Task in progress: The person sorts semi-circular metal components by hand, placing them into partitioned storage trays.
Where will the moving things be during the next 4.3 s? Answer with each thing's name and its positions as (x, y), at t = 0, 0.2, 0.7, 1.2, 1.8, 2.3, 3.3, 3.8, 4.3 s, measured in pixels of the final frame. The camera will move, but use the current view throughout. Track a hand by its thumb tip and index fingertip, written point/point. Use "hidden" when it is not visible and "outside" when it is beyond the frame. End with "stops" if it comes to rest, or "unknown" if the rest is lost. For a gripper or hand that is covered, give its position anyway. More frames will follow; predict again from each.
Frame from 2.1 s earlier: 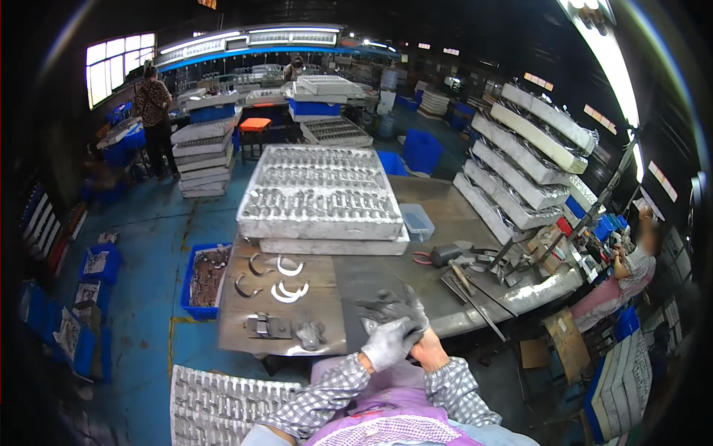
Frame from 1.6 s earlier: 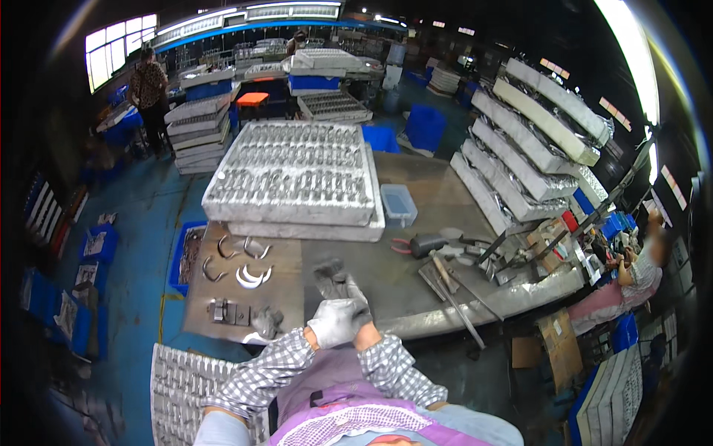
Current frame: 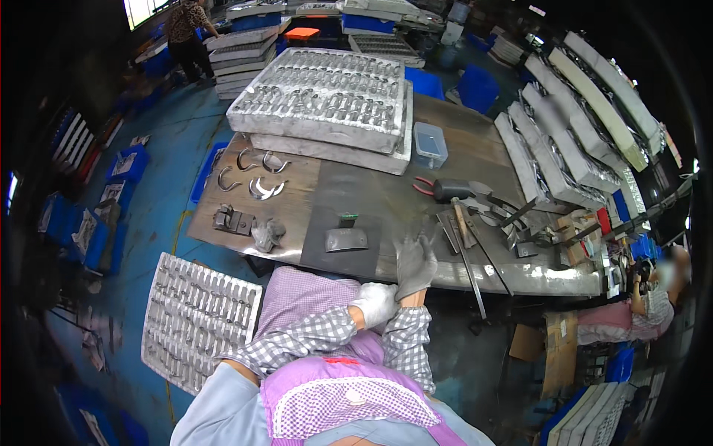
curved chrome metal handle: hidden hidden hidden hidden hidden hidden hidden (218, 150) (313, 245)
left hand: (396, 302)/(392, 295) (384, 273)/(382, 262) (400, 287)/(401, 284) (316, 261)/(311, 235) (315, 250)/(319, 231) (215, 234)/(212, 226) (236, 150)/(233, 150) (217, 152)/(218, 153) (323, 272)/(322, 264)
right hand: (437, 241)/(429, 223) (396, 228)/(395, 220) (345, 252)/(353, 236) (348, 265)/(357, 244) (337, 258)/(351, 230) (350, 260)/(359, 232) (347, 263)/(356, 234) (363, 255)/(379, 229) (329, 260)/(315, 241)

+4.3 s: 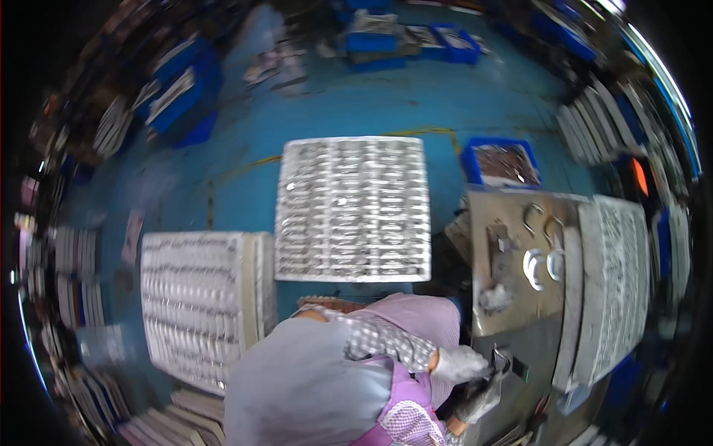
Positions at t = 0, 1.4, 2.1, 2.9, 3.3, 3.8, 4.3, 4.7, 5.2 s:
left hand: (473, 379)/(479, 373) (493, 347)/(494, 340) (489, 356)/(485, 343) stops
right hand: (484, 379)/(503, 367) (495, 381)/(501, 379) (489, 384)/(496, 383) (487, 380)/(499, 382) stops

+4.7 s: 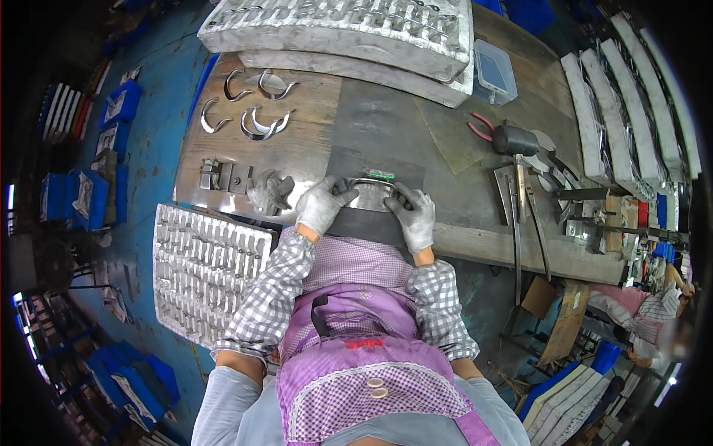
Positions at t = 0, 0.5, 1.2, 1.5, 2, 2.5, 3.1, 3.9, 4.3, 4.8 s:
curved chrome metal handle: (373, 182) (376, 181) (373, 179) (374, 177) (376, 180) (371, 177) (373, 178) (278, 212) (265, 204) (269, 202)
black rubber mallet with wooden handle: (518, 156) (518, 156) (518, 156) (518, 156) (518, 156) (518, 156) (518, 156) (526, 154) (523, 151) (329, 224)
left hand: (357, 195)/(339, 192) (357, 197)/(339, 192) (358, 194)/(336, 192) (352, 187)/(339, 189) (358, 194)/(336, 192) (356, 193)/(335, 192) (359, 195)/(337, 189) (280, 218)/(281, 218) (261, 212)/(258, 210) (264, 218)/(264, 212)
right hand: (390, 203)/(396, 188) (386, 204)/(395, 186) (394, 201)/(396, 188) (388, 200)/(396, 185) (388, 201)/(396, 186) (396, 205)/(397, 189) (392, 200)/(398, 186) (518, 166)/(533, 172) (512, 163)/(514, 163) (329, 243)/(332, 241)

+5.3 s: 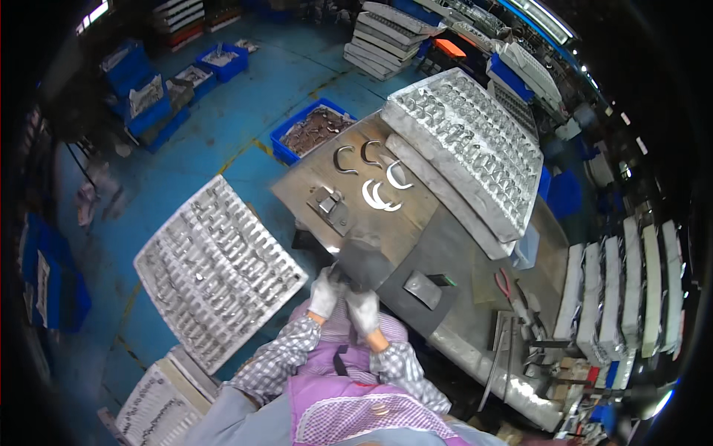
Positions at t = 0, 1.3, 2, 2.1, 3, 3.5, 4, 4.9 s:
curved chrome metal handle: hidden (422, 283) (420, 283) (418, 282) (406, 259) (419, 270) (432, 281) (430, 280)
black rubber mallet with wooden handle: (362, 271) (492, 319) stops
left hand: (337, 272)/(338, 271) (407, 283)/(398, 277) (405, 286)/(392, 281) (405, 285)/(390, 279) (379, 264)/(369, 251) (387, 264)/(382, 248) (419, 286)/(405, 276) (418, 286)/(402, 276)
right hand: (361, 288)/(366, 271) (432, 297)/(433, 292) (429, 302)/(435, 298) (426, 300)/(434, 293) (417, 289)/(425, 279) (421, 286)/(426, 277) (439, 302)/(440, 297) (433, 301)/(443, 292)

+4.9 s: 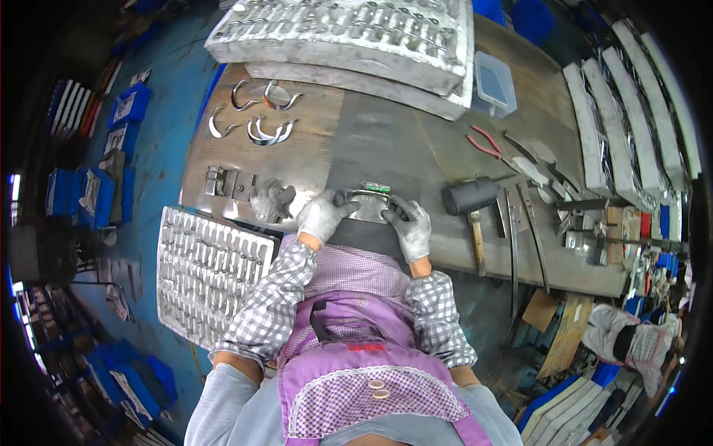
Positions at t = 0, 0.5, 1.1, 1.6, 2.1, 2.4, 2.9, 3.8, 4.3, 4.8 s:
curved chrome metal handle: (369, 194) (319, 253) outside hidden hidden hidden hidden hidden hidden hidden
curved chrome metal handle: (215, 125) (215, 125) (215, 125) (215, 125) (215, 125) (215, 125) (216, 133) (365, 194) stops
left hand: (356, 208)/(337, 204) (302, 242)/(315, 239) outside outside (206, 299)/(198, 289) (214, 135)/(216, 128) (218, 122)/(212, 120) (349, 207)/(341, 204) (346, 207)/(332, 209) (349, 204)/(333, 206)
right hand: (383, 217)/(392, 200) (340, 247)/(330, 243) (318, 196)/(284, 193) (293, 229)/(276, 225) (372, 211)/(366, 198) (419, 227)/(418, 219) (413, 233)/(416, 228) (381, 211)/(380, 203) (384, 210)/(389, 202) (383, 211)/(390, 195)

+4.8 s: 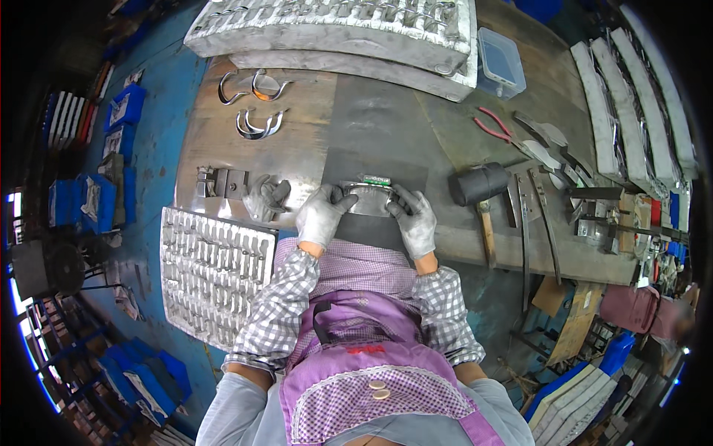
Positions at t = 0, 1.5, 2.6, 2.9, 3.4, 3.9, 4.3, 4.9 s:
curved chrome metal handle: (369, 186) (374, 182) (378, 144) (393, 147) (388, 146) (383, 146) (378, 146) (363, 188)
metal gauge block with green tab: (370, 198) (370, 198) (372, 170) (392, 176) (413, 177) (414, 176) (370, 174) (362, 201)
left hand: (352, 199)/(335, 201) (357, 201)/(340, 196) (357, 187)/(354, 167) (375, 191)/(375, 172) (415, 193)/(401, 173) (415, 188)/(398, 172) (354, 186)/(354, 173) (336, 200)/(326, 198)
right hand: (390, 206)/(397, 188) (384, 224)/(387, 205) (386, 195)/(399, 177) (395, 196)/(411, 181) (411, 191)/(425, 179) (413, 186)/(424, 177) (387, 199)/(400, 188) (388, 213)/(393, 202)

